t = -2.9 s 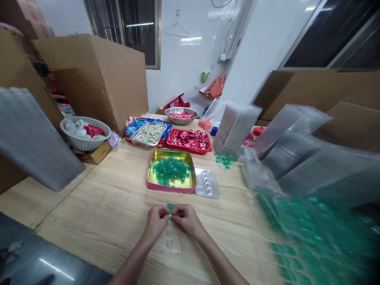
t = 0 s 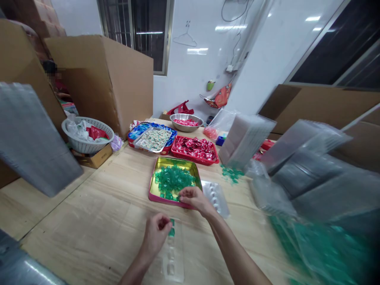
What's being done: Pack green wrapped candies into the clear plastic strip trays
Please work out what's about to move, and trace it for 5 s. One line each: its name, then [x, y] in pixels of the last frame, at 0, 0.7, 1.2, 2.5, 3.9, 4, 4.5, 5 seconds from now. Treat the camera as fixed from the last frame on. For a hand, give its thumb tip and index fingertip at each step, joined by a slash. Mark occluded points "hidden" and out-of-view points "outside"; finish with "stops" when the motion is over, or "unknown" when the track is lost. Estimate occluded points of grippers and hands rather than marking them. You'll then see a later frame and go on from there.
green wrapped candy: [179, 197] [178, 234] [172, 241] [172, 238] stops
green wrapped candy: hidden hidden hidden [175, 193] [173, 252] [172, 248] stops
green wrapped candy: hidden hidden hidden hidden hidden hidden [173, 192] [175, 237]
left hand: [172, 225]/[172, 224] [179, 237]/[175, 231] [170, 245]/[170, 244] [170, 241]/[173, 238] [167, 245]/[172, 252] [167, 244]/[171, 251] [166, 226]/[168, 230] [172, 241]/[171, 233]
right hand: [179, 199]/[179, 198] [177, 233]/[178, 229] [176, 241]/[174, 246] [179, 199]/[175, 198] [180, 235]/[175, 239] [180, 213]/[175, 214] [173, 194]/[173, 192] [177, 242]/[178, 230]

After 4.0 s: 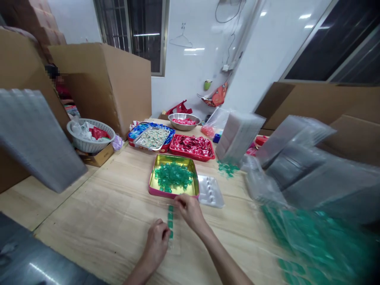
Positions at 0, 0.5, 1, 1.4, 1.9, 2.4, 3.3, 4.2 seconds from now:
clear plastic strip tray: [170, 228] [170, 228] [170, 228] [170, 228] [170, 228] [170, 228] [174, 247] [196, 270]
green wrapped candy: [171, 208] [171, 208] [171, 208] [171, 208] [171, 208] [171, 208] [175, 220] [184, 231]
green wrapped candy: [170, 216] [170, 216] [170, 216] [170, 216] [170, 216] [170, 216] [174, 230] [185, 242]
green wrapped candy: [170, 224] [170, 224] [170, 224] [170, 224] [170, 224] [170, 224] [173, 238] [186, 252]
green wrapped candy: [171, 234] [171, 234] [171, 234] [171, 234] [171, 234] [171, 234] [173, 248] [188, 264]
green wrapped candy: hidden [171, 185] [173, 222] [174, 231] [173, 235] [171, 242] [173, 258] [189, 278]
left hand: [167, 232]/[170, 237] [165, 215]/[167, 218] [170, 226]/[169, 220] [177, 233]/[172, 231] [175, 232]/[170, 228] [167, 238]/[169, 242] [172, 253]/[171, 250] unknown
right hand: [177, 203]/[173, 205] [171, 187]/[171, 186] [175, 226]/[176, 217] [175, 239]/[177, 231] [176, 235]/[178, 229] [176, 238]/[171, 241] [181, 238]/[175, 241] [208, 275]/[201, 257]

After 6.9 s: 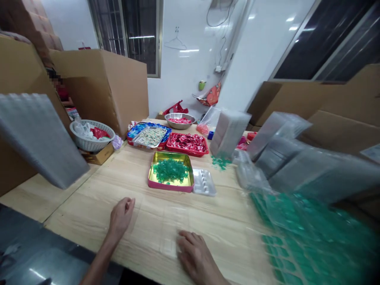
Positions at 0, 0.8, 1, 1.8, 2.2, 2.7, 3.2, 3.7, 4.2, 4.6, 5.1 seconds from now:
green wrapped candy: hidden [177, 218] [179, 216] [182, 212] [181, 210] [170, 208] stops
green wrapped candy: hidden hidden hidden hidden hidden [182, 180] [175, 196] [177, 206] [172, 212] [170, 214] [169, 214]
left hand: [134, 200]/[135, 204] [172, 206]/[174, 208] [176, 212]/[175, 217] [183, 208]/[180, 207] [177, 212]/[181, 212] [170, 211]/[174, 211] [176, 201]/[176, 196] [176, 210]/[173, 206] [172, 215]/[173, 215] [170, 215]/[172, 216] [170, 215]/[171, 218]
right hand: [185, 251]/[178, 244] [179, 221]/[178, 216] [180, 221]/[181, 218] [183, 211]/[184, 210] [184, 212]/[180, 215] [183, 177]/[182, 176] [178, 199]/[181, 197] [177, 211]/[178, 204] [176, 215]/[175, 217] [178, 209]/[174, 211] [184, 178]/[182, 175]

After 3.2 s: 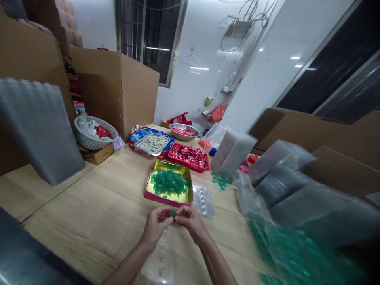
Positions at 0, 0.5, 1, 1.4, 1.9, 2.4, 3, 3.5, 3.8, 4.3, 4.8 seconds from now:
green wrapped candy: [173, 214] [174, 227] [166, 231] [163, 232] stops
green wrapped candy: hidden hidden hidden hidden [180, 193] [173, 215] [165, 235] [160, 243] stops
left hand: [172, 219]/[172, 213] [171, 231]/[168, 224] [165, 233]/[166, 233] [162, 232]/[164, 235] [162, 233]/[163, 236] [169, 218]/[170, 212] [168, 236]/[164, 230] [159, 238]/[159, 240] [157, 240]/[158, 241] [158, 234]/[161, 239] [161, 235]/[161, 240]
right hand: [174, 218]/[178, 215] [173, 232]/[174, 224] [170, 234]/[169, 237] [172, 228]/[168, 229] [181, 192]/[179, 189] [174, 211]/[176, 214] [166, 233]/[169, 236] [167, 237]/[164, 241] [166, 246]/[159, 246] [180, 195]/[174, 192] [178, 194]/[175, 192]

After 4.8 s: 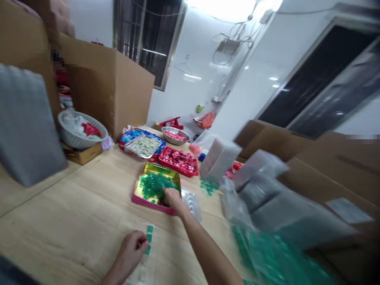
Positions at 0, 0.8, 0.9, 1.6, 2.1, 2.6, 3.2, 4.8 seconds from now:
green wrapped candy: hidden hidden [166, 196] [152, 242] [148, 247] [146, 258] [146, 261] hidden
left hand: [147, 242]/[146, 247] [151, 233]/[144, 240] [151, 232]/[144, 239] [151, 248]/[152, 237] [148, 250]/[147, 243] [146, 259]/[144, 257] [142, 258]/[147, 259] unknown
right hand: [166, 198]/[164, 196] [170, 200]/[166, 198] [170, 198]/[166, 197] [154, 245]/[155, 240] [150, 257]/[154, 244] [146, 264]/[150, 253] [151, 260]/[149, 259] unknown

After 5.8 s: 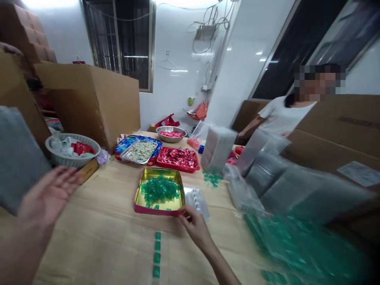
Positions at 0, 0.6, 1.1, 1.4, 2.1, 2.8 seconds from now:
green wrapped candy: hidden [167, 192] [158, 234] [159, 256] [159, 279] [156, 271]
right hand: [180, 214]/[177, 213] [168, 196]/[163, 193] [160, 235]/[153, 234] [161, 261]/[153, 254] [159, 280]/[161, 273] [157, 269]/[161, 262]

